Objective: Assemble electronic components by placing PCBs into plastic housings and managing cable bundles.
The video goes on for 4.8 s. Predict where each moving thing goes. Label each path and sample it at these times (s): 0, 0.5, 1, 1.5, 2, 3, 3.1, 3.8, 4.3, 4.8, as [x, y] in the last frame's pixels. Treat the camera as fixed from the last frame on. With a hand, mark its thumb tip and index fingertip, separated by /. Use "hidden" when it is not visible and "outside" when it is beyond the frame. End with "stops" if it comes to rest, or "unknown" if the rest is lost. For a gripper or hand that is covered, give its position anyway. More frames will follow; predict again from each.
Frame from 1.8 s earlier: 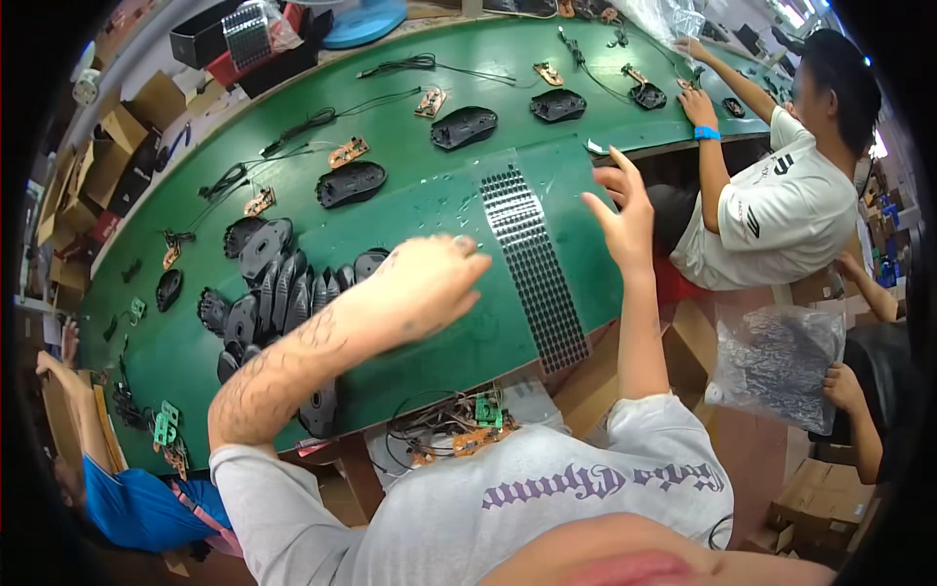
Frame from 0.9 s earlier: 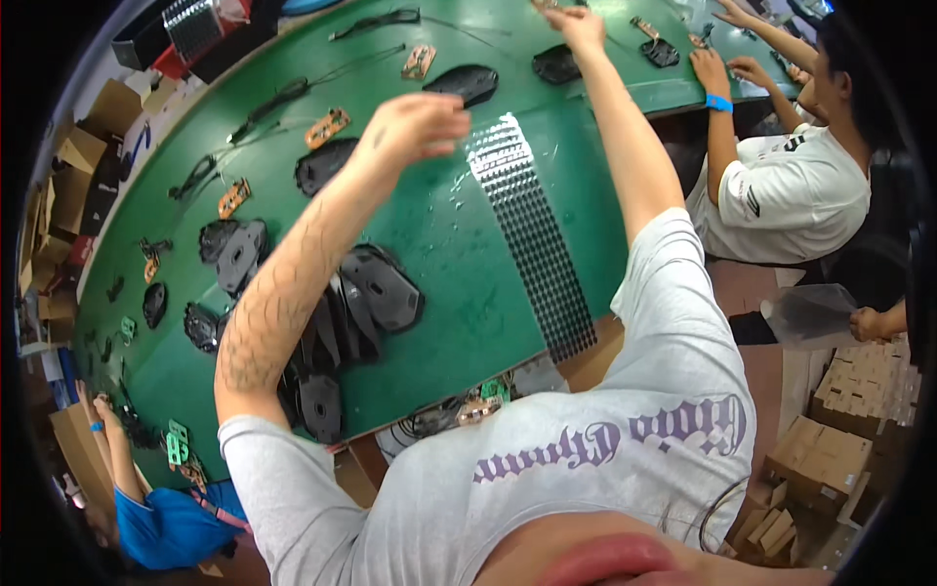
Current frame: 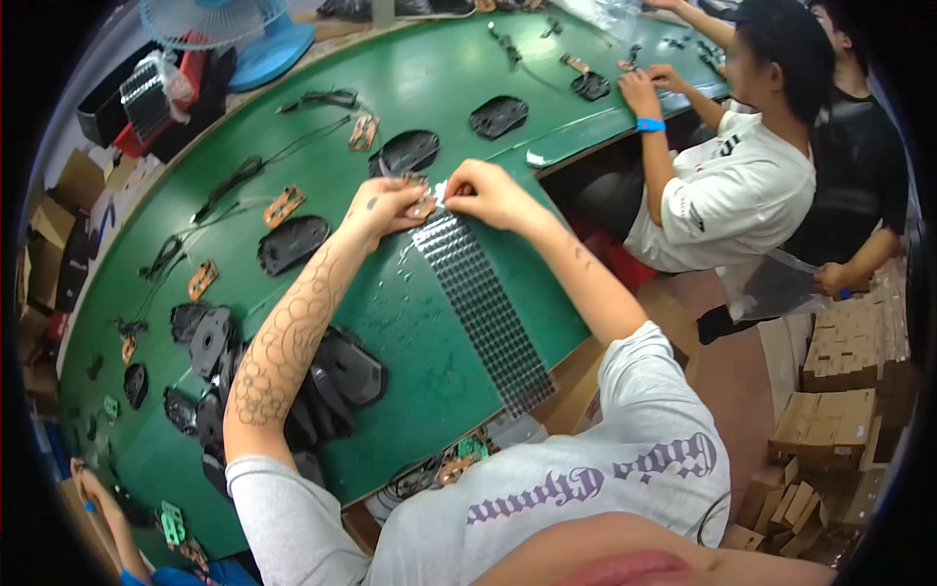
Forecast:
orange mouse circuit board with cable: [422, 201] [414, 209] [416, 192] [419, 195] [423, 195] [427, 195] [428, 195] [430, 190] [432, 193] [433, 160]
left hand: [422, 187]/[426, 193] [409, 200]/[415, 203] [412, 191]/[416, 188] [415, 193]/[417, 185] [419, 197]/[422, 186] [409, 235]/[406, 227] [411, 227]/[408, 219] [403, 186]/[395, 185] [408, 189]/[396, 189] [408, 145]/[397, 125]
right hand: [457, 202]/[458, 195] [446, 209]/[447, 202] [445, 187]/[461, 181] [445, 184]/[471, 181] [443, 184]/[451, 186] [442, 185]/[443, 187] [444, 185]/[445, 186] [445, 182]/[443, 181] [448, 184]/[446, 181] [447, 145]/[444, 144]

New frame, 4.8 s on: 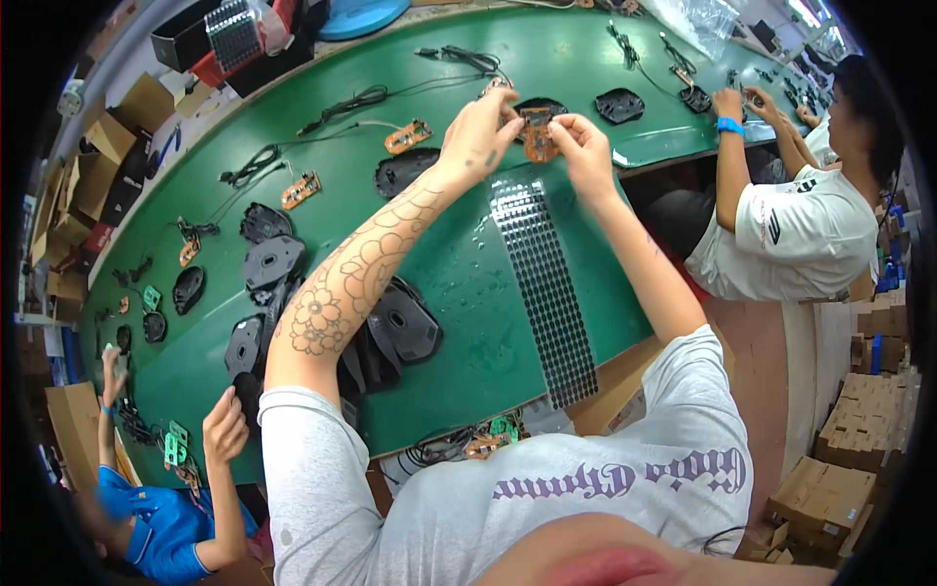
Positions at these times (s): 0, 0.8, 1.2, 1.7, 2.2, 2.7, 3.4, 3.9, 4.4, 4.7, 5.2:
orange mouse circuit board with cable: [539, 136] [595, 62] [615, 66] stops
orange mouse circuit board with cable: [496, 86] [490, 78] [480, 114] [484, 147] [475, 164] [475, 162] [461, 157] [474, 160] [491, 152] [491, 153] [525, 165]
left hand: [517, 117]/[508, 96] [492, 94]/[476, 92] [466, 114]/[466, 102] [467, 122]/[473, 113] [468, 141]/[470, 136] [474, 158]/[474, 138] [469, 157]/[469, 134] [476, 156]/[486, 131] [481, 150]/[501, 121] [484, 151]/[502, 127] [502, 158]/[524, 133]
right hand: [552, 125]/[549, 124] [581, 63]/[586, 56] [539, 182]/[534, 174] [525, 202]/[523, 195] [508, 207]/[508, 203] [504, 211]/[505, 207] [489, 218]/[487, 209] [511, 155]/[520, 152] [516, 140]/[539, 139] [513, 142]/[533, 142] [524, 145]/[518, 137]

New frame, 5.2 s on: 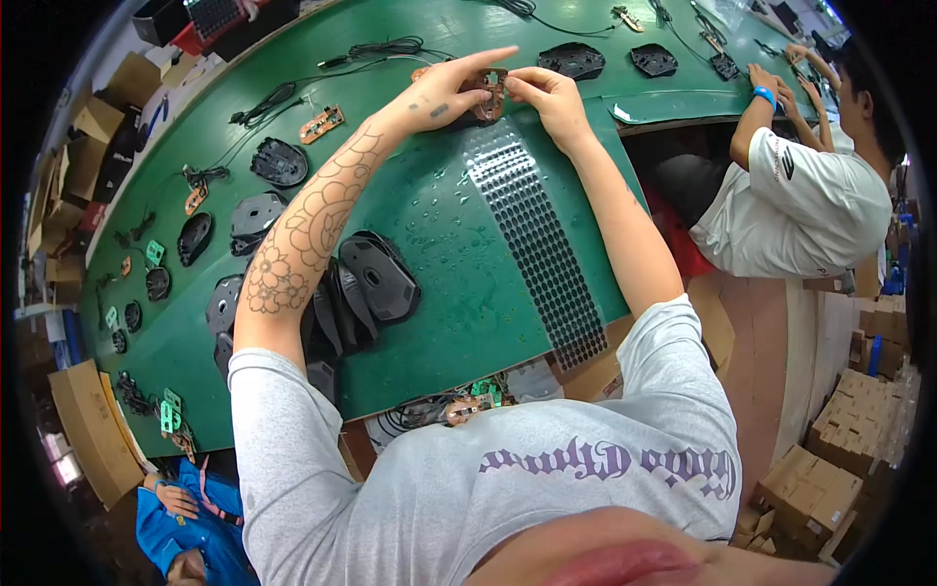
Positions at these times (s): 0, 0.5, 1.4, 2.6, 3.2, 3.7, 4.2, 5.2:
orange mouse circuit board with cable: [489, 95] [513, 97] [522, 114] [495, 126] [510, 48] [531, 36] [553, 26] [553, 26]
orange mouse circuit board with cable: [422, 73] [422, 73] [422, 73] [422, 73] [422, 73] [469, 75] [475, 48] [495, 63]
left hand: [484, 100]/[509, 73] [505, 175]/[496, 168] [501, 156]/[496, 146] [468, 131]/[458, 135] [444, 74]/[429, 62] [460, 76]/[449, 74] [456, 50]/[454, 48] [486, 63]/[475, 51]
right hand: [510, 87]/[506, 79] [538, 95]/[529, 88] [539, 106]/[530, 100] [510, 117]/[504, 110] [524, 41]/[519, 37] [556, 17]/[562, 8] [503, 152]/[505, 143] [524, 68]/[546, 64]

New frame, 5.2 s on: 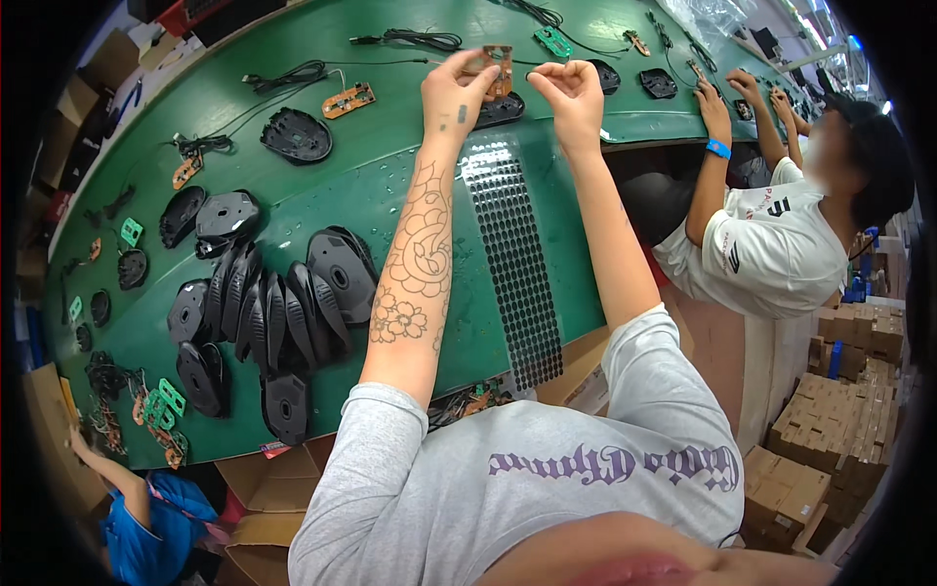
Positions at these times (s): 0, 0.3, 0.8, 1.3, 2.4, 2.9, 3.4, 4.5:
orange mouse circuit board with cable: [496, 72] [516, 74] [526, 81] [529, 83] [555, 84] [539, 91] hidden [503, 131]
left hand: [495, 71]/[483, 57] [509, 77]/[506, 66] [517, 85]/[515, 73] [518, 85]/[517, 72] [515, 168]/[507, 166] [503, 171]/[497, 171] [504, 174]/[500, 173] [473, 134]/[466, 128]
right hand: [536, 82]/[559, 81] [548, 77]/[571, 76] [549, 82]/[576, 78] [549, 83]/[580, 79] [575, 87]/[589, 86] [557, 89]/[572, 89] unknown

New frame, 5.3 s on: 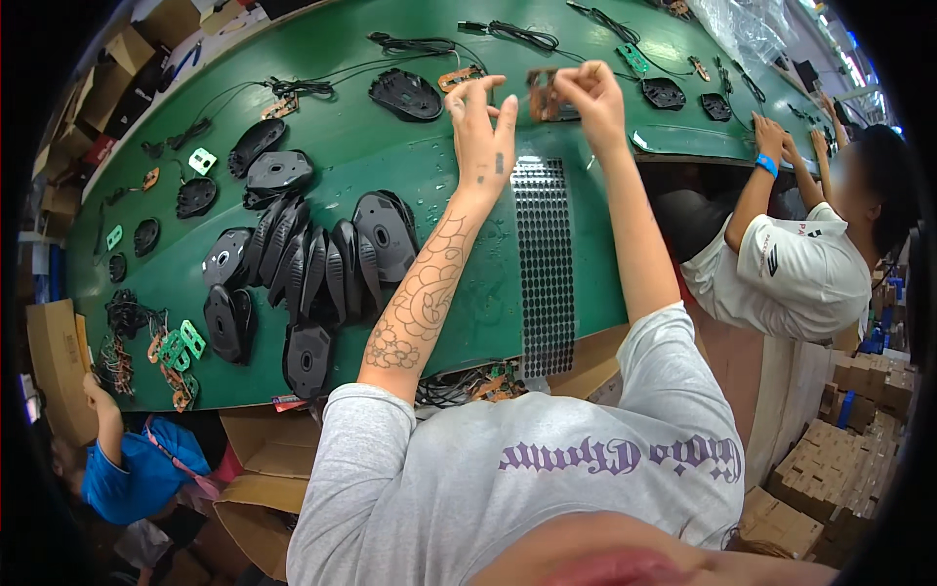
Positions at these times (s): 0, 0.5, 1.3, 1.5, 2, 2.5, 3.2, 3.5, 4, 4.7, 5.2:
orange mouse circuit board with cable: [548, 95] hidden hidden hidden hidden [632, 62] stops
orange mouse circuit board with cable: [458, 78] [458, 78] [458, 78] [458, 78] [458, 78] [458, 78] [458, 78] [458, 78] [458, 78] [458, 78] [539, 60]
bundle of circuit boards and black cables: [471, 387] [471, 387] [448, 384] [430, 389] [470, 376] [446, 377] [470, 391] [468, 391] [476, 397] [473, 373] [473, 373]
left hand: [514, 102]/[504, 85] [475, 428]/[475, 420] [462, 463]/[465, 457] [448, 461]/[449, 455] [424, 461]/[416, 455] [397, 450]/[395, 437] [446, 473]/[448, 451] [456, 467]/[463, 448] [459, 473]/[467, 461] [507, 123]/[487, 122] [544, 72]/[526, 69]
right hand: [567, 81]/[587, 76] [616, 163]/[625, 152] [515, 473]/[513, 451] [504, 463]/[498, 443] [473, 459]/[461, 439] [458, 434]/[460, 413] unknown

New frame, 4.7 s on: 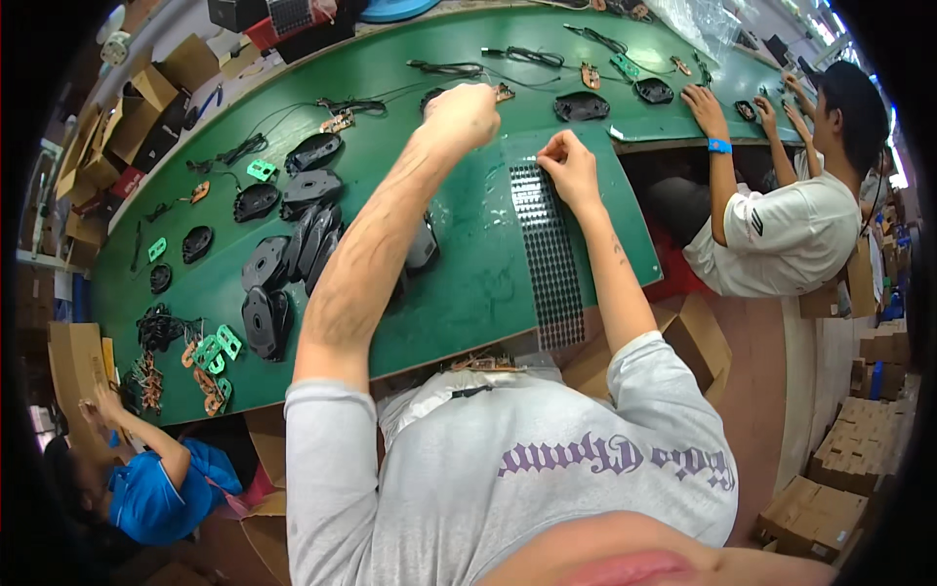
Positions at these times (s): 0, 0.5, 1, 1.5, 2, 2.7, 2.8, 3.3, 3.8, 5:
orange mouse circuit board with cable: [501, 94] [506, 86] [504, 111] [514, 118] [518, 119] [532, 106] [534, 104] [536, 104] [529, 103] [503, 119]
clear sheet of black adhesive pads: [546, 252] [543, 245] [547, 243] [547, 243] [547, 243] [547, 243] [547, 243] [552, 247] [539, 243] [521, 225]
left hand: [483, 121]/[470, 124] [512, 90]/[499, 90] [492, 112]/[492, 110] [496, 108]/[496, 98] [505, 112]/[506, 102] [527, 134]/[522, 128] [533, 144]/[528, 138] [543, 153]/[536, 149] [542, 147]/[540, 141] [478, 117]/[472, 117]
right hand: [540, 160]/[548, 152] [542, 157]/[541, 148] [531, 116]/[545, 110] [521, 100]/[539, 93] [528, 105]/[547, 100] [549, 96]/[562, 97] [552, 97]/[565, 98] [561, 99]/[572, 98] [557, 96]/[568, 94] [507, 107]/[520, 103]

